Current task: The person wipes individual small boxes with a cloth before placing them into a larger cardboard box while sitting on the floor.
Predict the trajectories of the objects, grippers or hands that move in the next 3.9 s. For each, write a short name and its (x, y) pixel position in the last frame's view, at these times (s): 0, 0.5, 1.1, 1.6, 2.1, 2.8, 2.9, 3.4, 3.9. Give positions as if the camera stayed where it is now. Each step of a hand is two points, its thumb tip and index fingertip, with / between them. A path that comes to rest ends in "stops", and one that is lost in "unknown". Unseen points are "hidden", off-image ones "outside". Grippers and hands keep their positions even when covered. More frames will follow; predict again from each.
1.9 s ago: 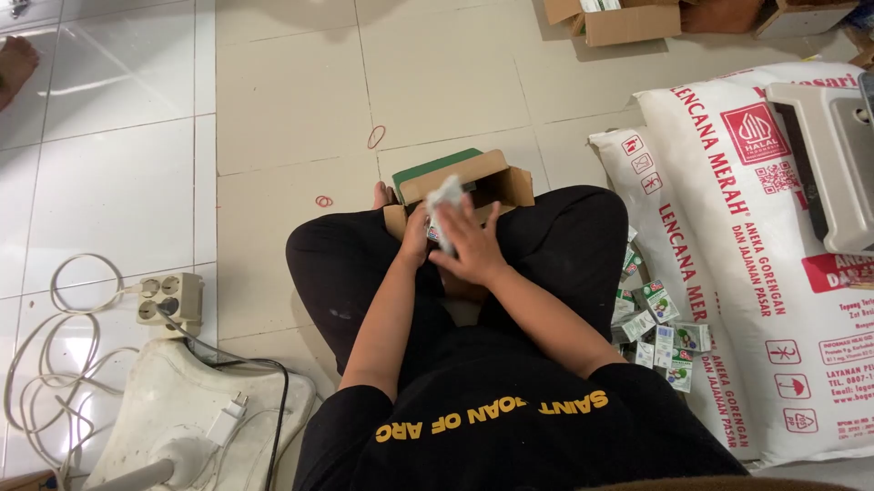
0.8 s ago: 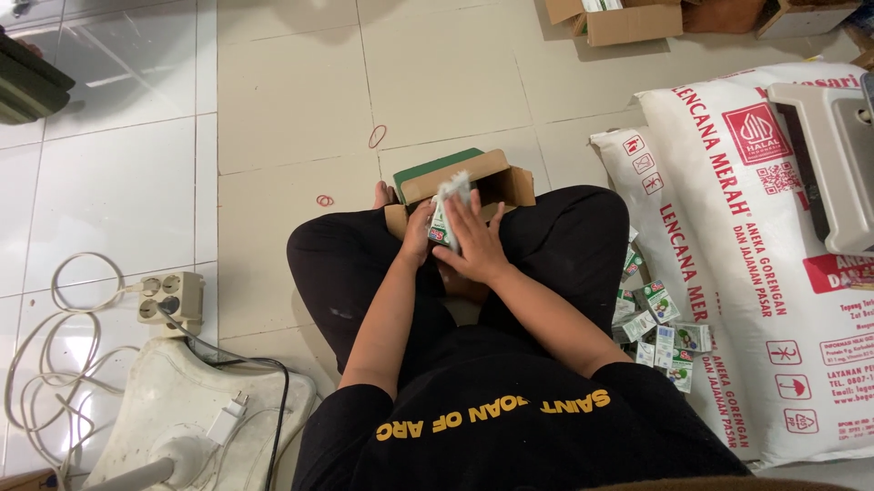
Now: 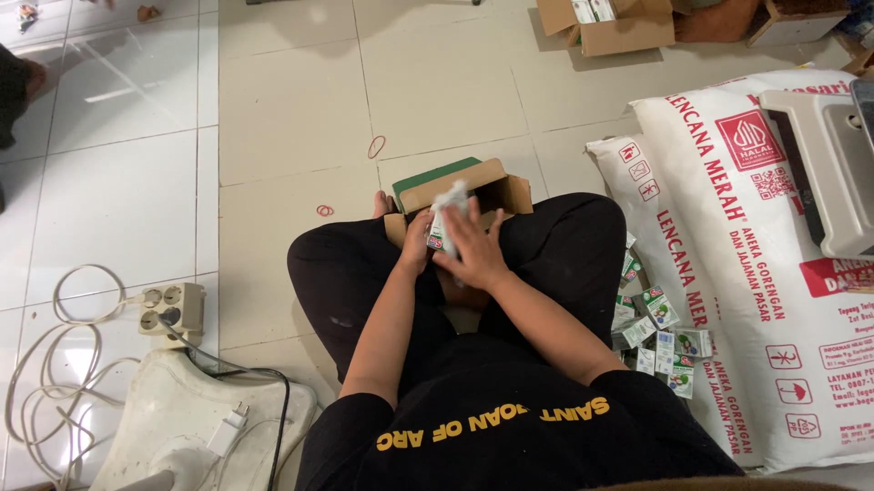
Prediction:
small white and green carton: (437, 233) (435, 236) (439, 232) (445, 231) (444, 214) (443, 222) (441, 218) (429, 212) (431, 216)
right hand: (432, 257)/(441, 210) (428, 262)/(438, 214) (432, 255)/(447, 205) (435, 260)/(445, 210) (441, 240)/(454, 197) (445, 241)/(447, 205) (440, 244)/(442, 207) (425, 265)/(432, 218) (431, 255)/(445, 208)

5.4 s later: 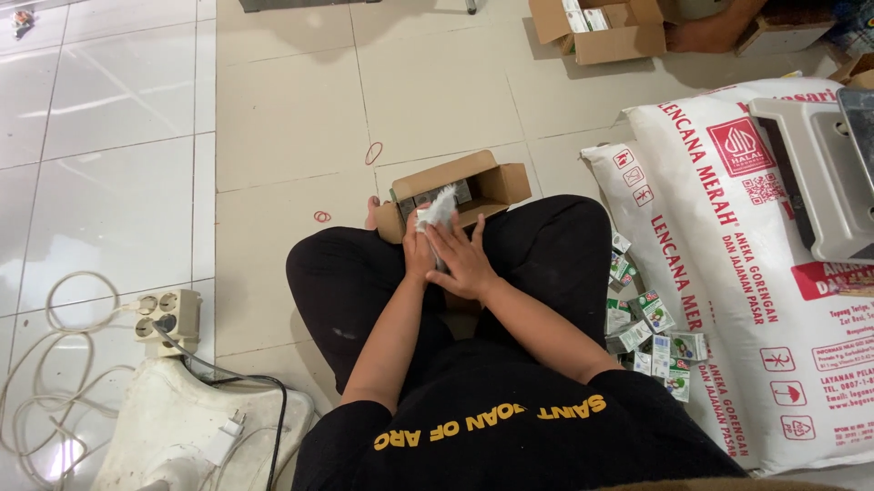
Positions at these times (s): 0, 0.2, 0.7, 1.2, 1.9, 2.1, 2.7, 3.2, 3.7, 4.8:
white cloth: (440, 211) (445, 207) (449, 210) (451, 239) (464, 253) (476, 256) (441, 251) (442, 264) (452, 252) (442, 203)
small white and green carton: (425, 222) (430, 225) (430, 222) (430, 220) (443, 212) (455, 207) (423, 214) (432, 221) (440, 220) hidden
left hand: (420, 221)/(431, 203) (422, 220)/(430, 204) (438, 222)/(431, 206) (442, 222)/(423, 207) (457, 236)/(444, 203) (474, 243)/(454, 205) (437, 230)/(419, 204) (449, 249)/(429, 205) (457, 239)/(444, 203) (427, 165)/(411, 182)
right hand: (423, 277)/(426, 227) (431, 261)/(440, 212) (438, 263)/(446, 214) (465, 218)/(459, 188) (483, 225)/(480, 213) (493, 224)/(490, 215) (479, 223)/(474, 211) (479, 229)/(470, 212) (474, 233)/(462, 206) (471, 200)/(462, 183)

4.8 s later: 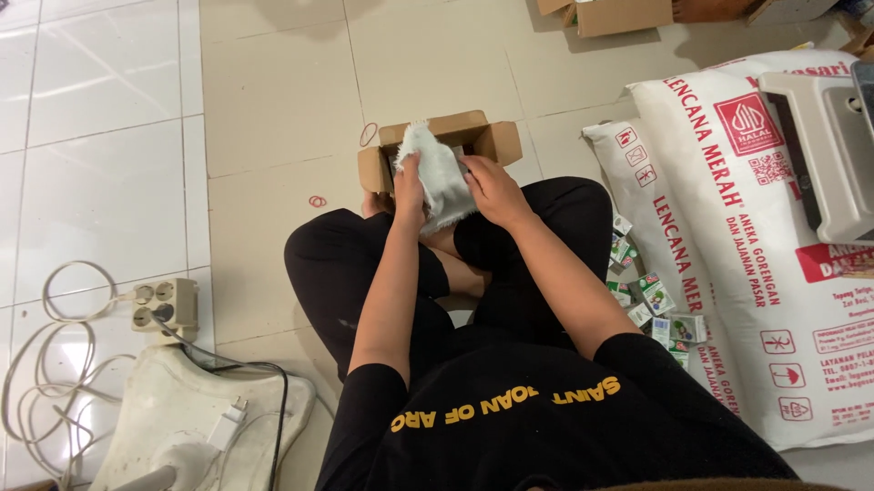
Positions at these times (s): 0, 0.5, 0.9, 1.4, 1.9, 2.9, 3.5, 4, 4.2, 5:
white cloth: (438, 177) (442, 177) (443, 173) (440, 173) (444, 170) (441, 148) (437, 152) (436, 152) (427, 152) (440, 153)
left hand: (423, 137)/(407, 156) (443, 168)/(434, 182) (417, 161)/(426, 168) (408, 166)/(443, 164) (399, 151)/(429, 155) (417, 146)/(421, 161) (403, 147)/(412, 151) (400, 139)/(409, 151) (391, 139)/(408, 151) (420, 143)/(427, 151)
right hand: (469, 174)/(460, 157) (439, 199)/(438, 171) (430, 221)/(434, 173) (431, 224)/(428, 183) (431, 213)/(433, 173) (432, 173)/(428, 156) (437, 170)/(432, 171) (429, 178)/(435, 150) (430, 184)/(423, 162) (437, 179)/(435, 153)

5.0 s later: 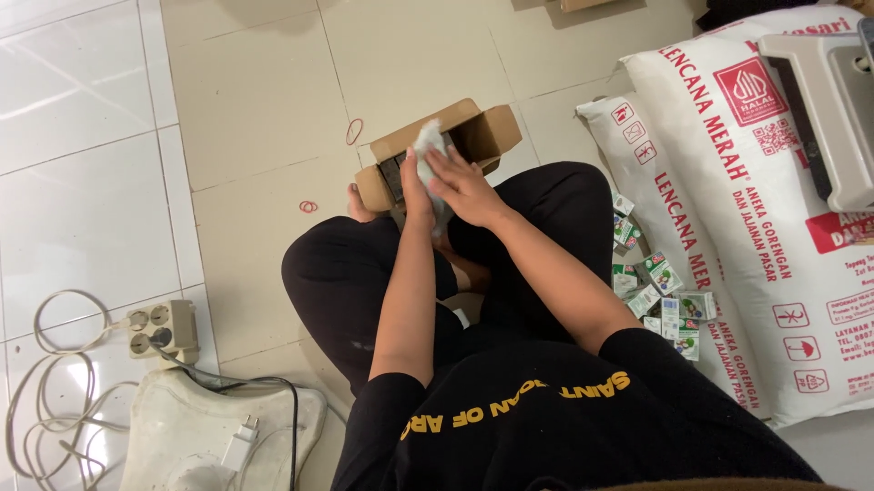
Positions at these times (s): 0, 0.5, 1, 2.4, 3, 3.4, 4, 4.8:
white cloth: (430, 153) (426, 158) (434, 153) (427, 161) (413, 150) (409, 161) (413, 163) (400, 152)
left hand: (408, 143)/(415, 148) (379, 150)/(409, 150) (387, 150)/(418, 151) (373, 162)/(424, 151) (364, 144)/(400, 140) (358, 149)/(378, 153) (376, 144)/(390, 159) (370, 129)/(373, 155)
right hand: (429, 180)/(425, 152) (419, 197)/(417, 158) (423, 200)/(421, 156) (428, 208)/(422, 157) (429, 193)/(409, 156) (423, 201)/(405, 161) (422, 202)/(408, 171) (422, 193)/(403, 160)

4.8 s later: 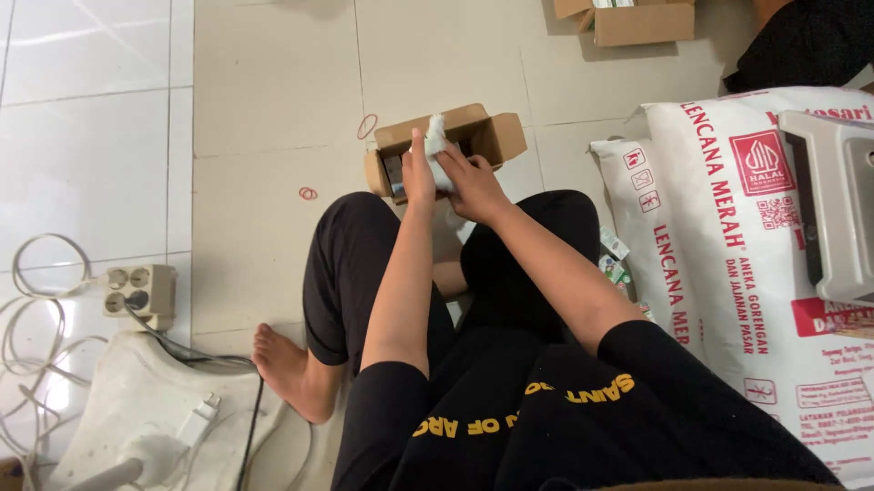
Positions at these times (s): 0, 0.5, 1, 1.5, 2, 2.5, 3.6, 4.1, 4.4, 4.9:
white cloth: (437, 149) (453, 174) (461, 198) (454, 175) (441, 180) (441, 184) (450, 189) (458, 196) (441, 184) (452, 184)
small white and green carton: hidden (429, 176) (445, 202) (436, 190) hidden hidden (439, 214) (437, 202) (438, 208) (438, 219)
left hand: (417, 120)/(409, 147) (432, 153)/(419, 172) (434, 176)/(433, 187) (425, 174)/(449, 180) (432, 166)/(458, 175) (428, 158)/(449, 169) (436, 157)/(438, 179) (421, 177)/(446, 187) stops
right hand: (450, 192)/(438, 156) (465, 202)/(451, 181) (468, 236)/(458, 200) (434, 211)/(450, 181) (411, 229)/(431, 183) (416, 228)/(435, 179) (443, 201)/(460, 165) (447, 226)/(454, 190) (429, 214)/(447, 167) (442, 216)/(458, 172)

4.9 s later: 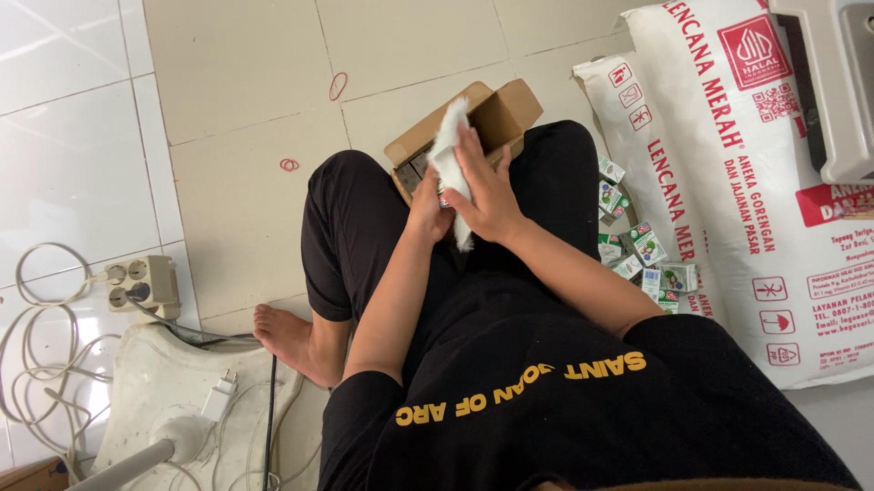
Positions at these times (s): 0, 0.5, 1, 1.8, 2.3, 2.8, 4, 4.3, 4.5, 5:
white cloth: (449, 153) (461, 172) (437, 167) (463, 188) (477, 199) (522, 189) (498, 172) (518, 161) (522, 153) (510, 131)
small white and green carton: (441, 191) (442, 175) (423, 173) (441, 179) (451, 171) (474, 142) (446, 155) (451, 155) (456, 149) (465, 160)
left hand: (420, 151)/(446, 151) (434, 142)/(441, 157) (431, 159)/(453, 155) (411, 150)/(464, 152) (427, 147)/(455, 155) (505, 212)/(494, 187) (493, 232)/(487, 202) (490, 233)/(485, 201) (490, 232)/(482, 202) (499, 224)/(492, 191)
right hand: (444, 190)/(453, 138) (448, 204)/(468, 154) (432, 199)/(447, 145) unknown

